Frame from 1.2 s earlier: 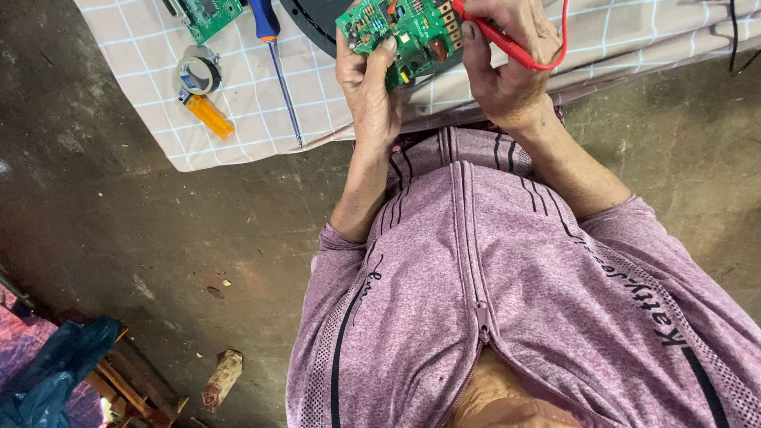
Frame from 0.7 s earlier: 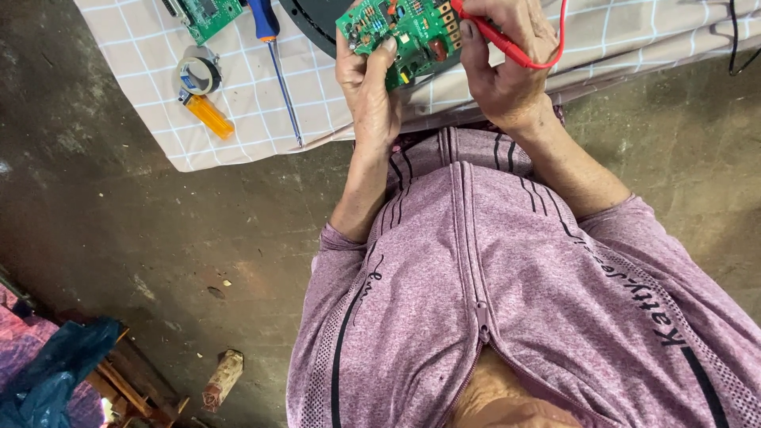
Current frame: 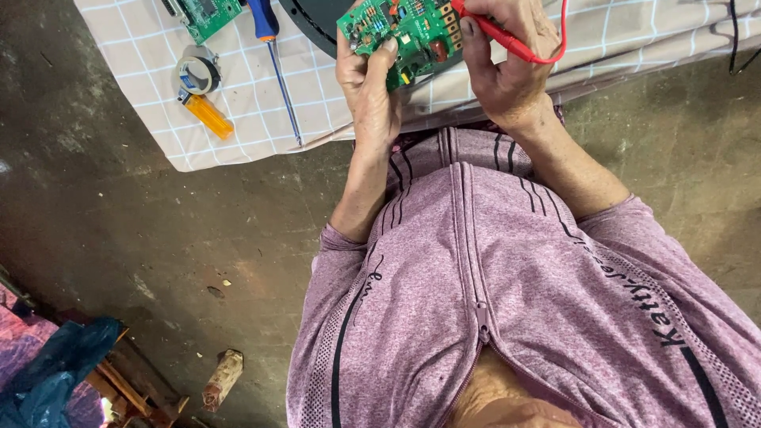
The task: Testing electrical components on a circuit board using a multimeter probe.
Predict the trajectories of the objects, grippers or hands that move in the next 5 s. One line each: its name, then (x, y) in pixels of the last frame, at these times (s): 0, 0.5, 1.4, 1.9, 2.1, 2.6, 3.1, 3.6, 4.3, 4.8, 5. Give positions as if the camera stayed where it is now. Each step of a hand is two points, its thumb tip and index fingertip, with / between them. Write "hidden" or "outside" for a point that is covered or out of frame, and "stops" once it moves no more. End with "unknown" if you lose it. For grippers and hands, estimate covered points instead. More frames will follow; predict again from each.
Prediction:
green circuit board with a row of buttons: (403, 36) (401, 37) (404, 36) (405, 36) (404, 36) (405, 37) (406, 38) (407, 38) (413, 33) (415, 21) (401, 26)
red multimeter probe: (492, 32) (492, 36) (478, 39) (476, 36) (476, 36) (475, 37) (480, 38) (482, 37) (484, 7) (520, 4) (505, 19)
left hand: (392, 42)/(368, 11) (389, 44)/(368, 13) (396, 40)/(369, 8) (398, 40)/(370, 10) (398, 41)/(370, 9) (400, 42)/(373, 10) (402, 43)/(374, 10) (402, 42)/(373, 10) (401, 45)/(365, 12) (400, 32)/outside (390, 38)/(350, 3)
right hand: (474, 16)/(466, 11) (473, 22)/(467, 17) (460, 24)/(457, 15) (461, 20)/(453, 13) (461, 22)/(452, 12) (461, 22)/(453, 15) (461, 21)/(457, 15) (466, 23)/(459, 17) outside/(494, 8) outside/(497, 11) outside/(469, 22)

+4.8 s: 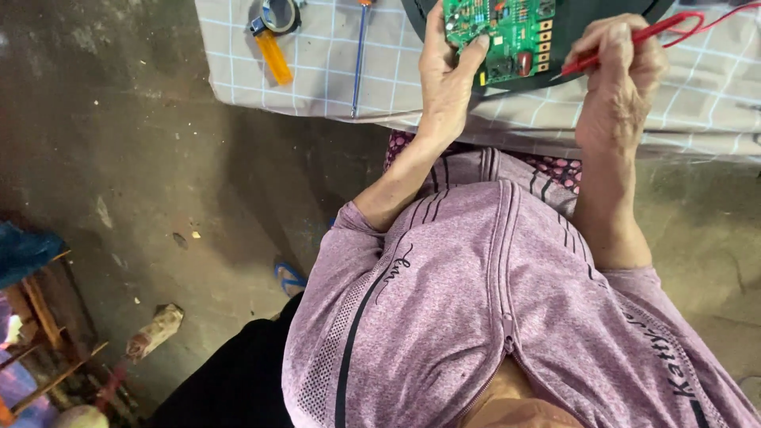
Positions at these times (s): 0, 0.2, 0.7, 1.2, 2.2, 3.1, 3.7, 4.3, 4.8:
green circuit board with a row of buttons: (501, 34) (490, 33) (501, 37) (509, 42) outside outside outside outside outside
red multimeter probe: (611, 49) (594, 57) (565, 63) (563, 67) (617, 39) (616, 9) (635, 13) outside outside
left hand: (483, 40)/outside (476, 41)/outside (482, 39)/outside (484, 44)/outside (234, 27)/(233, 21) (399, 70)/(404, 34) (460, 38)/outside (497, 6)/outside (482, 9)/outside
right hand: (620, 24)/(585, 49) (596, 31)/(556, 50) (546, 58)/(541, 63) (538, 67)/(540, 80) (603, 31)/(608, 38) outside/(595, 41) outside/(624, 3) outside outside

